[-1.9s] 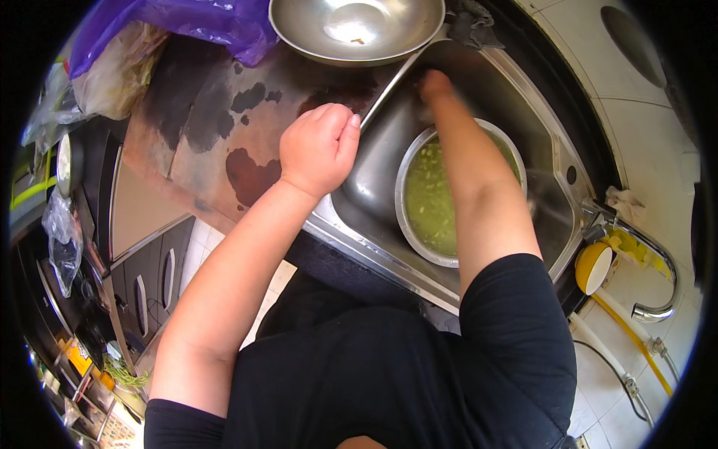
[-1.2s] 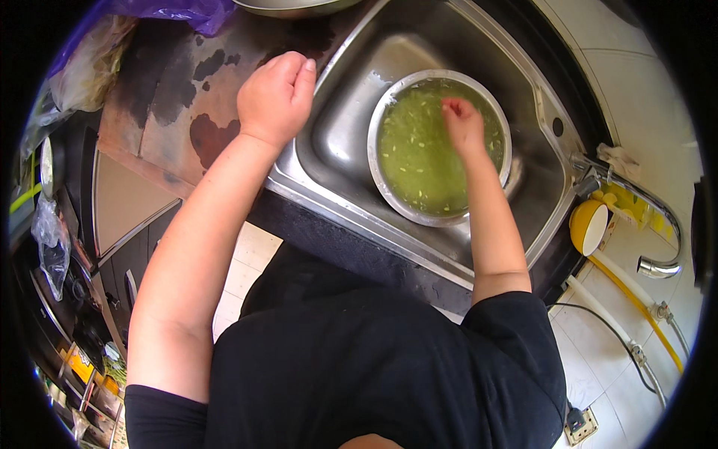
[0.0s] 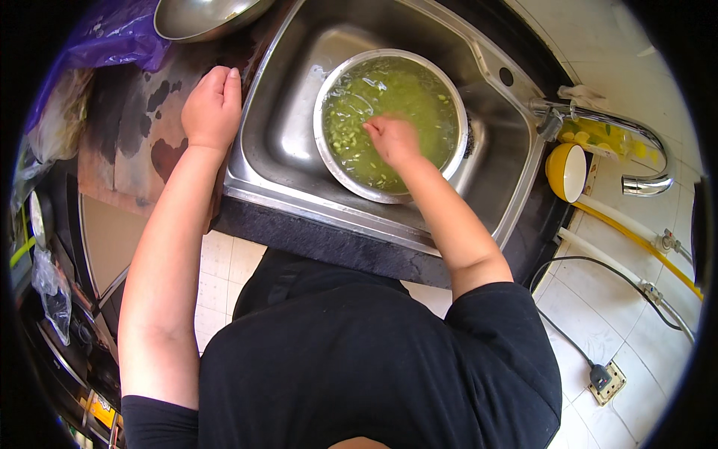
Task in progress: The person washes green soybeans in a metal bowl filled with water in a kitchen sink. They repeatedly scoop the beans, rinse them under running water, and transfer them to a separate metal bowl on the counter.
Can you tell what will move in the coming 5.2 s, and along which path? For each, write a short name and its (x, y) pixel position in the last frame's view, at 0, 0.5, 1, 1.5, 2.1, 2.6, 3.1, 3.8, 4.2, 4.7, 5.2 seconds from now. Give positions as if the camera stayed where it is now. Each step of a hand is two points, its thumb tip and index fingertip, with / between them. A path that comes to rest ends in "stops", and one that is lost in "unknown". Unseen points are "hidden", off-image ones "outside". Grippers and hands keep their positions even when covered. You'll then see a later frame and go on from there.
right hand: (369, 126)/(373, 128) (426, 104)/(424, 94) (414, 106)/(405, 106) (416, 114)/(410, 113) (415, 124)/(409, 121) (422, 134)/(421, 131) (393, 174)/(398, 171) (403, 141)/(396, 151) (368, 100)/(370, 99) (354, 103)/(359, 109) (378, 134)/(372, 128)

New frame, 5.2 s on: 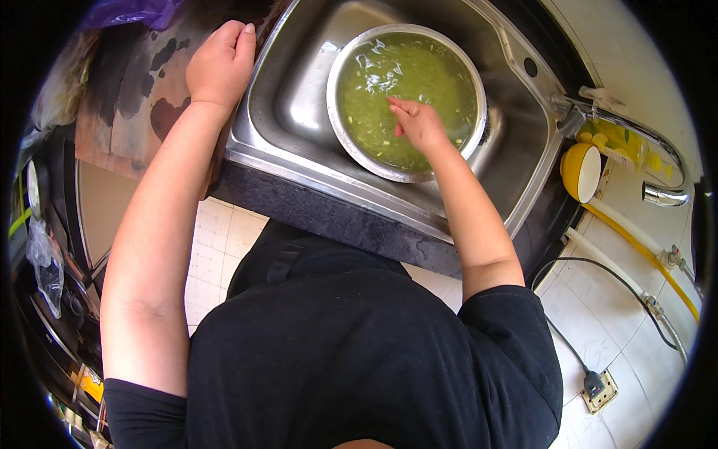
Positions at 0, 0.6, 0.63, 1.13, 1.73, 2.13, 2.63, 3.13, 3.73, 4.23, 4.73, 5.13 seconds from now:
right hand: (394, 110)/(388, 104) (363, 121)/(362, 117) (368, 118)/(366, 114) (411, 118)/(414, 104) (390, 158)/(386, 158) (396, 131)/(395, 134) (370, 130)/(373, 125) (403, 100)/(406, 85) (416, 51)/(421, 49) (389, 38)/(387, 43) (380, 61)/(378, 63) (391, 90)/(389, 90)

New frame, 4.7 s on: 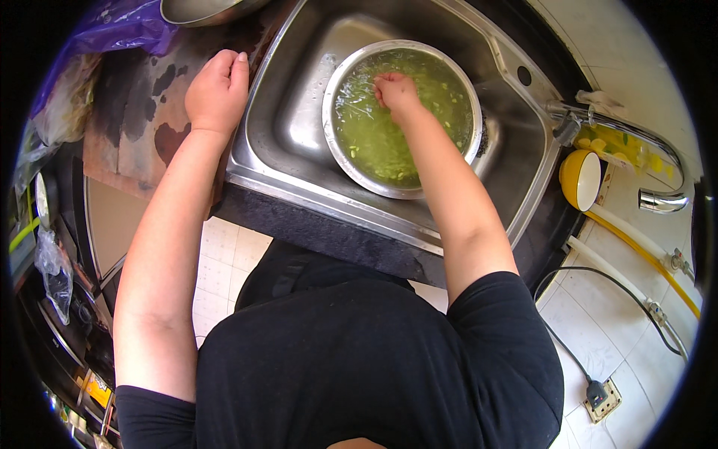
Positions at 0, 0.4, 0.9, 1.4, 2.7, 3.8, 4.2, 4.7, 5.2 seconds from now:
handful of green soybeans: hidden hidden hidden hidden hidden (366, 167) (317, 139) stops
right hand: (375, 78)/(373, 80) (387, 107)/(385, 106) (398, 121)/(398, 129) (380, 136)/(378, 133) (443, 127)/(440, 124) (399, 130)/(362, 137) (452, 128)/(451, 121) (435, 160)/(433, 161) (411, 144)/(412, 143)

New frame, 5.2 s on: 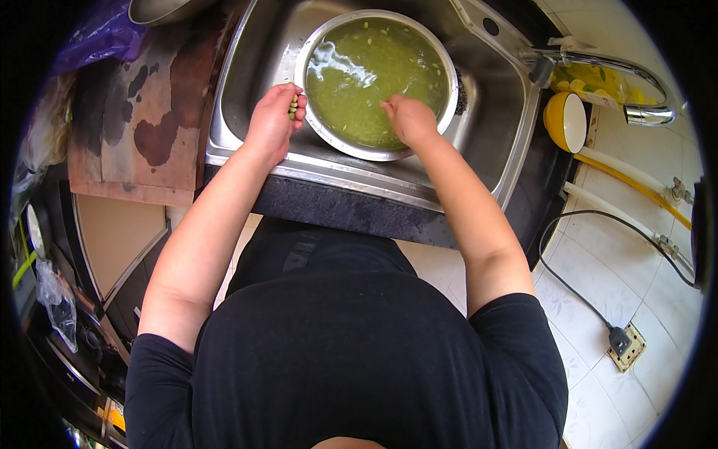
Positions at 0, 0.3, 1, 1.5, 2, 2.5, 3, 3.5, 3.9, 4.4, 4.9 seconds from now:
handful of green soybeans: (293, 109) (296, 109) (305, 111) (311, 112) (305, 112) (306, 112) (306, 119) (306, 107) (310, 111) (310, 114) (309, 118)
left hand: (294, 87)/(301, 91) (296, 89)/(304, 93) (306, 92)/(321, 94) (308, 93)/(324, 94) (308, 93)/(317, 96) (310, 94)/(321, 95) (320, 93)/(330, 94) (328, 101)/(328, 105) (317, 91)/(319, 94) (317, 98)/(324, 95) (318, 99)/(324, 97)
right hand: (389, 108)/(390, 108) (340, 124)/(342, 123) (308, 109)/(311, 89) (313, 100)/(301, 76) (357, 55)/(357, 50) (358, 72)/(360, 79) (348, 87)/(332, 90) (333, 100)/(318, 96) (352, 92)/(348, 83) (367, 39)/(373, 41) (386, 36)/(386, 41)

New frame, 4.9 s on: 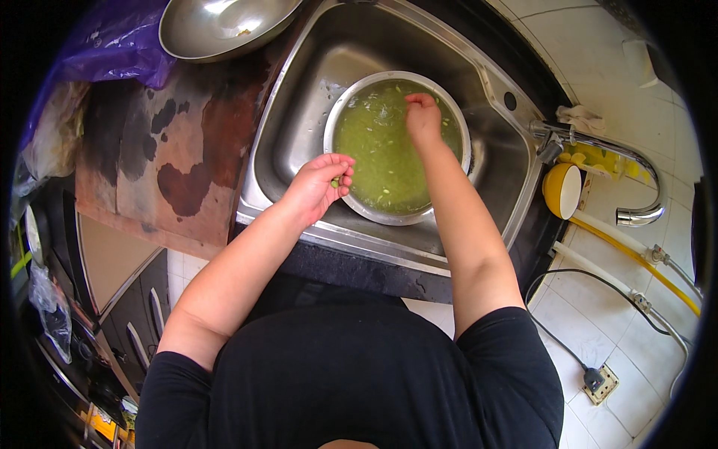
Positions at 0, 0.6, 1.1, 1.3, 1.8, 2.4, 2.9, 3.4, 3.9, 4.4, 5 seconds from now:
handful of green soybeans: (335, 182) (334, 181) (333, 181) (340, 168) (339, 170) (340, 173) (339, 180) (336, 180) (330, 178) (324, 173) (316, 167)
left hand: (345, 164)/(350, 162) (343, 164)/(349, 162) (346, 162)/(353, 158) (358, 167)/(362, 160) (358, 170)/(359, 166) (357, 175)/(355, 167) (347, 161)/(351, 168) (343, 153)/(345, 170) (335, 151)/(351, 157) (322, 142)/(327, 162) (312, 139)/(322, 155)
right hand: (408, 96)/(406, 99) (392, 99)/(390, 109) (387, 143)/(380, 150) (361, 175)/(357, 182) (370, 176)/(363, 163) (367, 181)/(363, 174) (403, 157)/(410, 160) (413, 107)/(418, 113) (340, 170)/(337, 167) (376, 85)/(377, 92) (399, 105)/(403, 100)

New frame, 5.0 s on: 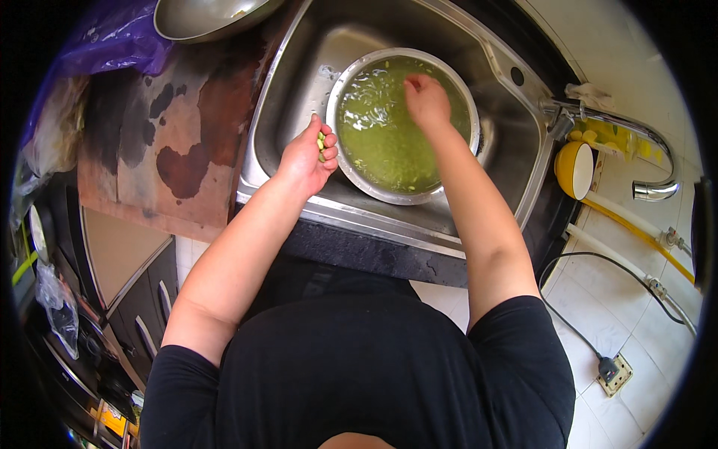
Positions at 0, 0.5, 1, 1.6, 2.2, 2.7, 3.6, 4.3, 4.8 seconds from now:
left hand: (316, 117)/(327, 132) (318, 116)/(328, 130) (318, 116)/(328, 130) (319, 116)/(328, 131) (324, 120)/(334, 131) (331, 121)/(340, 126) (323, 118)/(330, 133) (332, 120)/(336, 134) unknown
right hand: (406, 83)/(410, 78) (396, 76)/(399, 74) (388, 103)/(386, 110) (347, 86)/(350, 93) (372, 106)/(369, 110) (356, 115)/(350, 110) (403, 65)/(400, 62) (412, 118)/(400, 118) (410, 135)/(395, 121)

